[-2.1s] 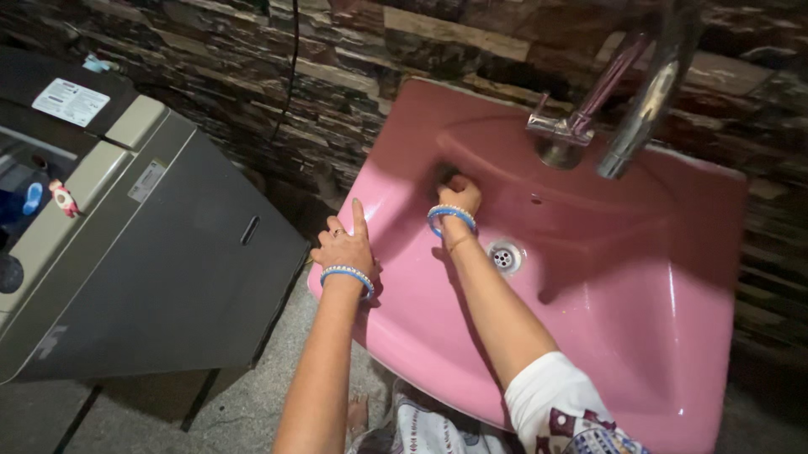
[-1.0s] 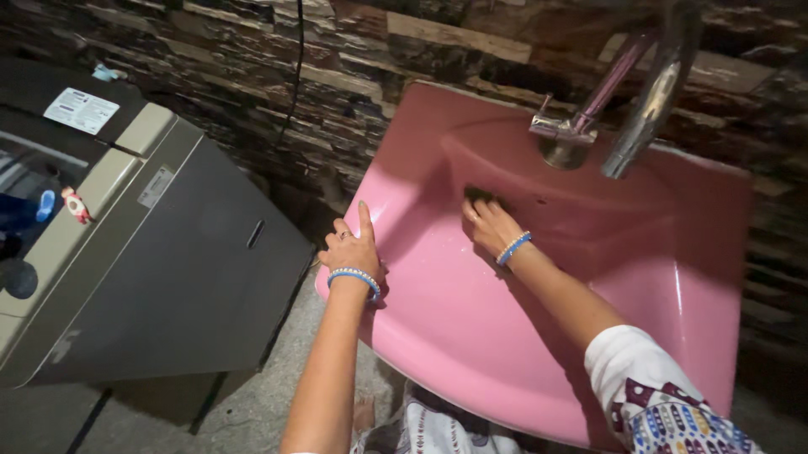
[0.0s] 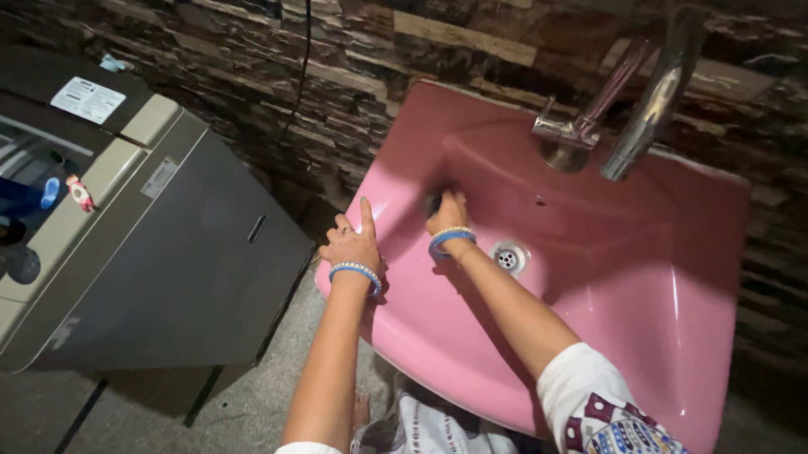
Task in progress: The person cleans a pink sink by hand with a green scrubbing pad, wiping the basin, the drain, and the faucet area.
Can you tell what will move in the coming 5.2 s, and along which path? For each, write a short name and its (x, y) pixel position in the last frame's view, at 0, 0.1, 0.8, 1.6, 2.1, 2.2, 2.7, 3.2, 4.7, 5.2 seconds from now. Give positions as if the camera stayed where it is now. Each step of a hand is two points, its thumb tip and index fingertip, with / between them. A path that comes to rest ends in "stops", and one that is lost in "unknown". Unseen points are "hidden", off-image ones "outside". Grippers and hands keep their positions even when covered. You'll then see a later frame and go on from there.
green scrubbing pad: (437, 202) (419, 204) (427, 189) (435, 174) (436, 215) (439, 214) (456, 248) (450, 258) (469, 184) (485, 214)
right hand: (433, 220)/(444, 192) (418, 226)/(431, 195) (434, 209)/(426, 168) (429, 196)/(429, 161) (439, 219)/(450, 192) (446, 217)/(452, 189) (470, 279)/(439, 264) (461, 282)/(442, 261) (481, 227)/(474, 200) (498, 250)/(488, 229)

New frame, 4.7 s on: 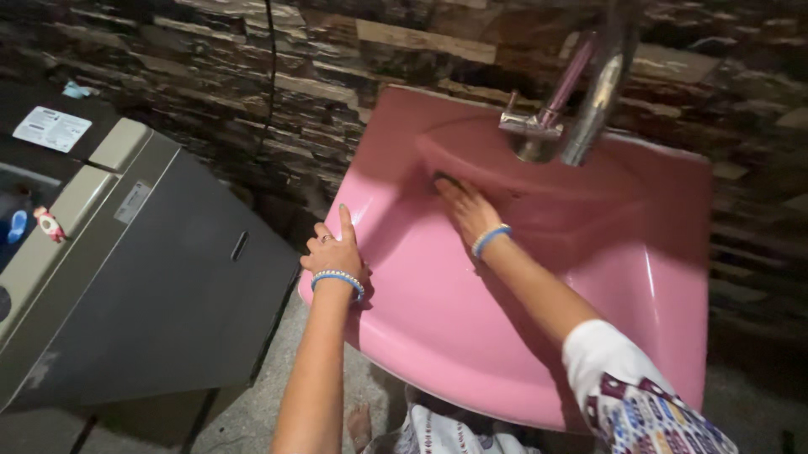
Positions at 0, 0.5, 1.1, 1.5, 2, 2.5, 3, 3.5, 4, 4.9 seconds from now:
green scrubbing pad: (446, 183) (464, 212) (487, 223) (448, 205) (551, 236) (513, 240) (473, 280) (442, 263) (499, 284) (482, 263)
right hand: (461, 224)/(452, 198) (479, 245)/(468, 225) (496, 248)/(483, 228) (462, 237)/(455, 217) (544, 278)/(537, 249) (519, 255)/(506, 242) (481, 298)/(474, 270) (470, 303)/(447, 261) (498, 321)/(490, 294) (498, 304)/(492, 254)

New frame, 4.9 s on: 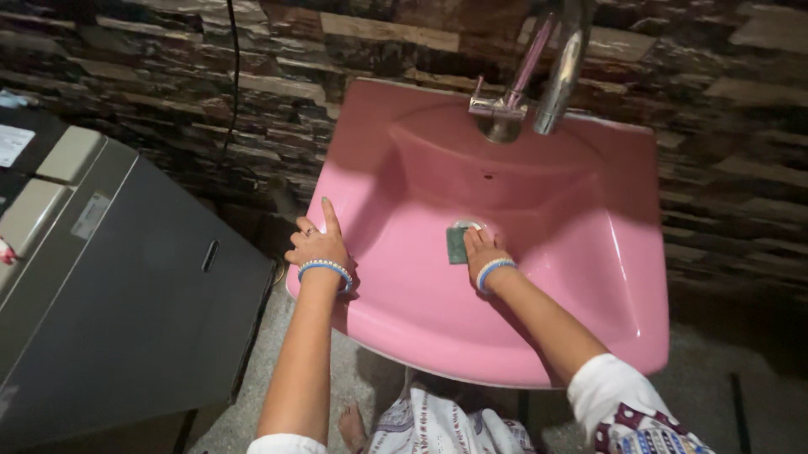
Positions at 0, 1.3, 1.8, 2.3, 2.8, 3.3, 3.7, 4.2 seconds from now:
green scrubbing pad: (461, 245) (486, 239) (492, 247) (439, 277) (454, 279) (554, 293) (533, 277) (539, 253)
right hand: (480, 283)/(469, 235) (488, 274)/(476, 238) (494, 271)/(483, 244) (450, 301)/(429, 282) (452, 302)/(439, 285) (563, 315)/(546, 298) (545, 307)/(536, 289) (531, 301)/(533, 260)

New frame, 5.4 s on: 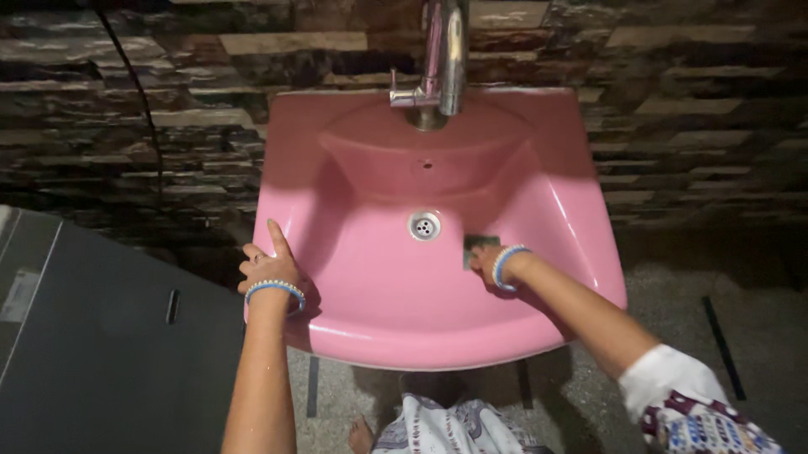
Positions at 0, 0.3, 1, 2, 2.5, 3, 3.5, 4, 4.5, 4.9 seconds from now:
green scrubbing pad: (480, 250) (484, 211) (476, 244) (379, 233) (400, 296) (337, 298) (332, 308) (442, 323) (462, 319) (432, 321)
left hand: (305, 283)/(266, 219) (306, 283)/(269, 220) (314, 296)/(267, 222) (310, 290)/(274, 224) (312, 296)/(276, 227) (309, 292)/(276, 227) (314, 292)/(285, 225) (311, 283)/(288, 231) (368, 312)/(349, 310) (367, 316)/(359, 315)
right hand: (498, 294)/(480, 272) (489, 261)/(482, 235) (481, 281)/(476, 270) (386, 272)/(369, 241) (408, 296)/(390, 298) (345, 304)/(337, 295) (334, 320)/(332, 303) (403, 350)/(424, 316) (428, 380)/(453, 322) (397, 386)/(426, 323)

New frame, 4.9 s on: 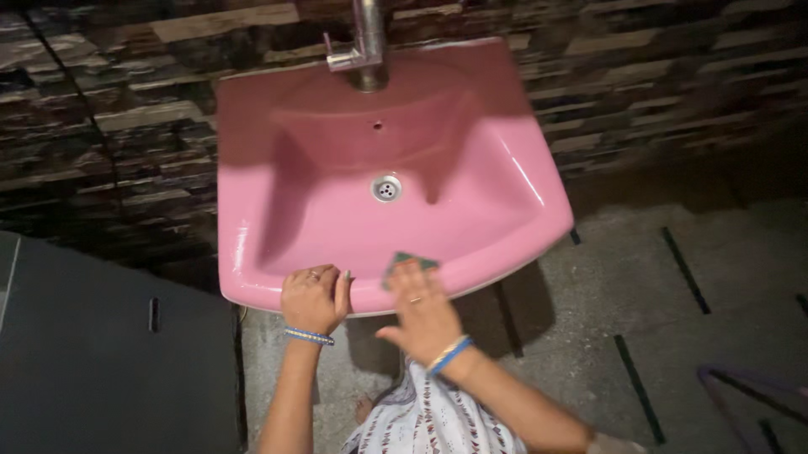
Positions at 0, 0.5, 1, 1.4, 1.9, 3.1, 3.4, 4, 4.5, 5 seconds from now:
green scrubbing pad: (408, 270) (509, 235) (442, 275) (486, 244) (533, 226) (551, 208) (488, 250) (535, 207) (516, 192) (521, 202)
left hand: (344, 273)/(337, 274) (341, 271)/(337, 274) (338, 271)/(335, 271) (338, 270)/(334, 271) (337, 269)/(335, 270) (328, 264)/(322, 269) (329, 263)/(323, 273) (320, 264)/(318, 278) stops
right hand: (384, 335)/(402, 272) (469, 280)/(492, 232) (426, 339)/(427, 284) (447, 302)/(474, 246) (496, 275)/(517, 225) (543, 220)/(562, 191) (486, 267)/(489, 237) (532, 224)/(527, 196) (510, 212)/(507, 174) (520, 228)/(507, 209)

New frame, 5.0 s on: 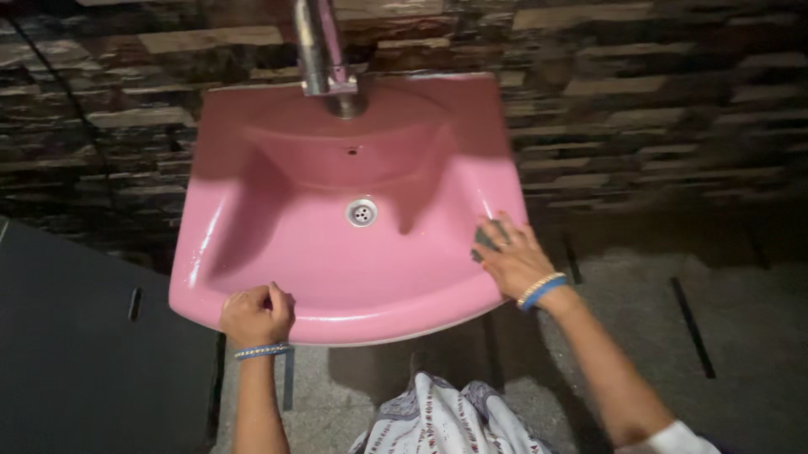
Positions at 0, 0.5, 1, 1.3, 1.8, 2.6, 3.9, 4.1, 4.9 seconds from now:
green scrubbing pad: (489, 240) (474, 184) (488, 161) (474, 185) (459, 136) (484, 162) (395, 101) (436, 110) hidden
right hand: (483, 267)/(474, 245) (468, 212)/(458, 180) (467, 195)/(479, 147) (474, 222)/(461, 176) (445, 170)/(442, 124) (467, 194)/(477, 147) (402, 117)/(395, 103) (435, 127)/(425, 102) (376, 95)/(371, 91)

